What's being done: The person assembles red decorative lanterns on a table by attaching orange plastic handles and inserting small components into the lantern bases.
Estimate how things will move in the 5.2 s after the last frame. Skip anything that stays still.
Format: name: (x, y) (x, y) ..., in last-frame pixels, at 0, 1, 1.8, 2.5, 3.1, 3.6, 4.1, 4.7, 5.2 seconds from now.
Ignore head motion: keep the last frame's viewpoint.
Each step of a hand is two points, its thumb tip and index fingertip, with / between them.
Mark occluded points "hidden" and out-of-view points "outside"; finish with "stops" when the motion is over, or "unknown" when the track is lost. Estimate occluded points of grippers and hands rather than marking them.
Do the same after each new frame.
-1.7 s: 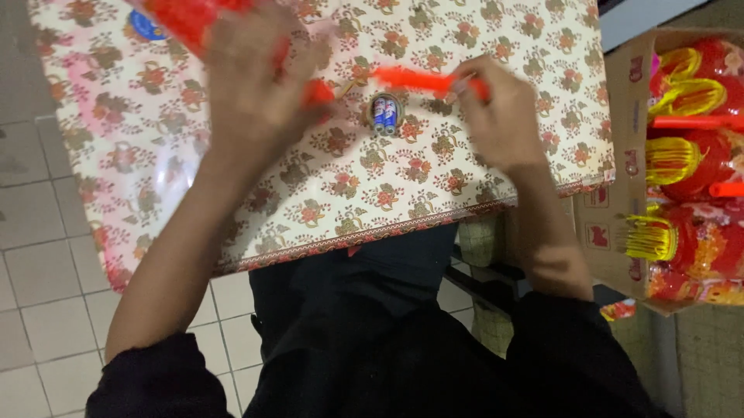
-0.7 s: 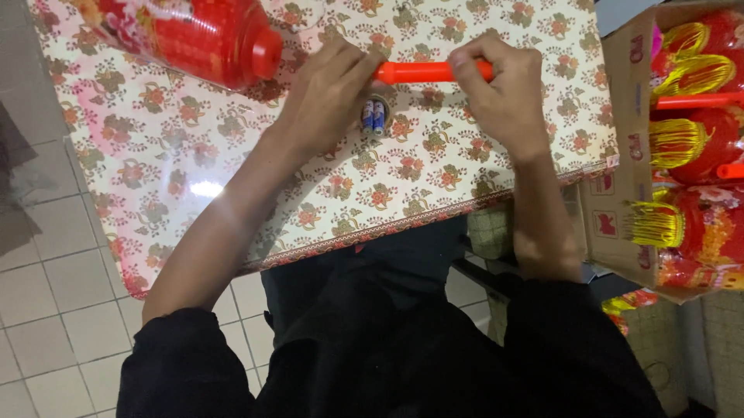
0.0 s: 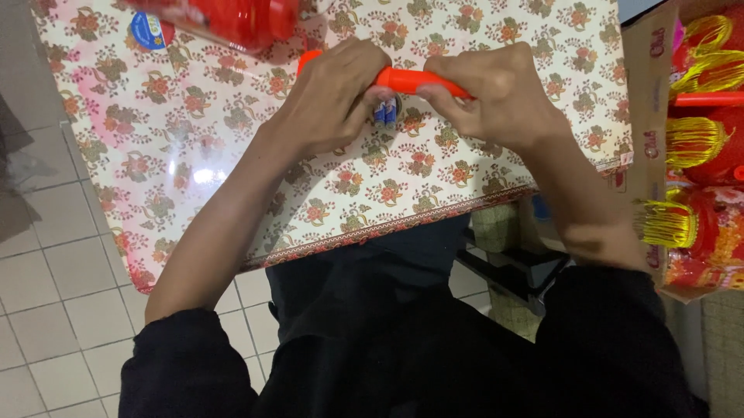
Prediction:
orange handle tube: (428, 85) (440, 60) (442, 55) (434, 49) (435, 52) (472, 39) outside (431, 46) (407, 37)
orange handle top with heart-shaped end: (337, 70) (375, 60) (375, 57) (373, 56) (374, 56) (360, 49) (331, 53) (351, 63) (339, 84)
left hand: (385, 87)/(379, 86) (384, 73)/(372, 77) (384, 72)/(365, 75) (380, 69)/(365, 75) (382, 71)/(368, 71) (358, 64)/(367, 62) (338, 54)/(368, 23) (367, 72)/(373, 46) (362, 100)/(354, 71)
right hand: (427, 81)/(424, 78) (442, 76)/(437, 39) (461, 68)/(462, 37) (460, 51)/(460, 28) (459, 50)/(469, 40) (484, 38)/outside outside (421, 58)/(415, 35) (411, 53)/(418, 35)

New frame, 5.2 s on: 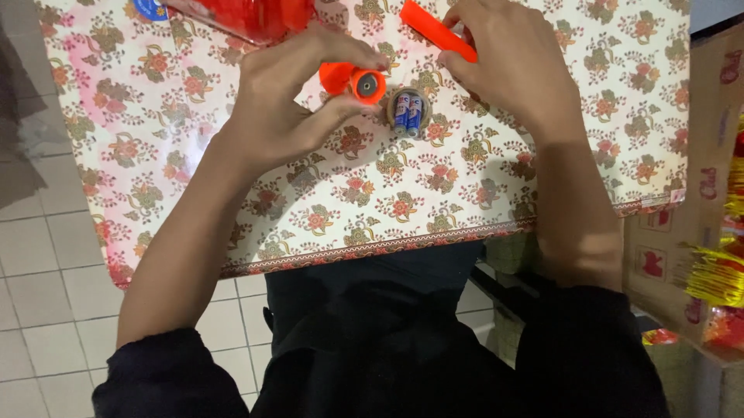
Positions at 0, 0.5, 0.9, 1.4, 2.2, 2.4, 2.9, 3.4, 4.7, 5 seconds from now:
orange handle tube: (441, 33) (443, 24) (443, 24) (443, 24) (443, 24) (443, 24) (443, 22) (370, 76) (360, 58) (362, 72)
orange handle top with heart-shaped end: (353, 81) (366, 93) (380, 96) (369, 80) (366, 60) (359, 65) (352, 63) (328, 38) stops
blue and white battery: (415, 114) (415, 114) (415, 114) (415, 114) (469, 49) (484, 13) (471, 20) (428, 84) hidden hidden
left hand: (380, 103)/(374, 67) (387, 112)/(380, 66) (361, 77)/(388, 76) (387, 86)/(391, 65) (389, 88)/(387, 70) (380, 96)/(386, 76) (346, 79)/(371, 66) (383, 91)/(397, 54) (375, 73)/(374, 47) (361, 69)/(375, 54)
right hand: (444, 51)/(454, 31) (391, 122)/(391, 73) (398, 120)/(401, 87) (417, 106)/(415, 31) (475, 14)/(462, 15) (465, 3)/(461, 20) (444, 30)/(457, 25) (400, 96)/(397, 63) (435, 63)/(423, 58) (409, 135)/(405, 115)

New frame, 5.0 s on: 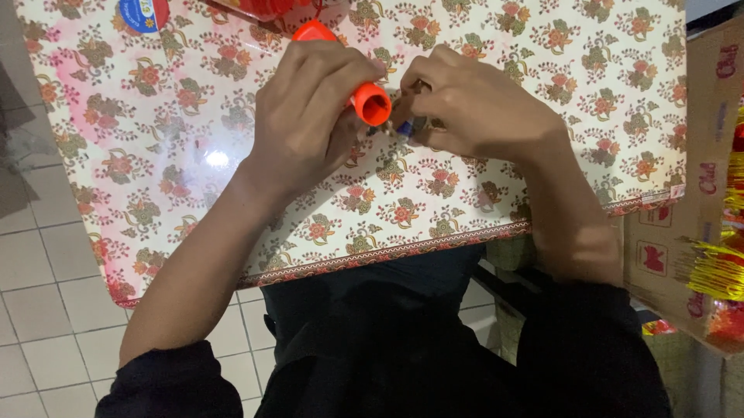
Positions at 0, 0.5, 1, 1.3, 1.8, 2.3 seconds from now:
orange handle tube: (365, 99) (384, 97) (293, 32) (265, 100) (182, 113) (240, 153)
orange handle top with heart-shaped end: (324, 49) (324, 49) (324, 49) (335, 86) (311, 106) (301, 144)
blue and white battery: (406, 127) (450, 118) (302, 8) (294, 85) (218, 84) (278, 107)
left hand: (360, 85)/(374, 71) (392, 91)/(392, 74) (291, 43)/(306, 44) (278, 99)/(286, 90) (245, 112)/(211, 118) (322, 145)/(308, 129)
right hand: (408, 144)/(403, 123) (460, 132)/(469, 141) (372, 101)/(366, 102) (383, 103)/(348, 117) (334, 133)/(320, 123) (307, 150)/(305, 128)

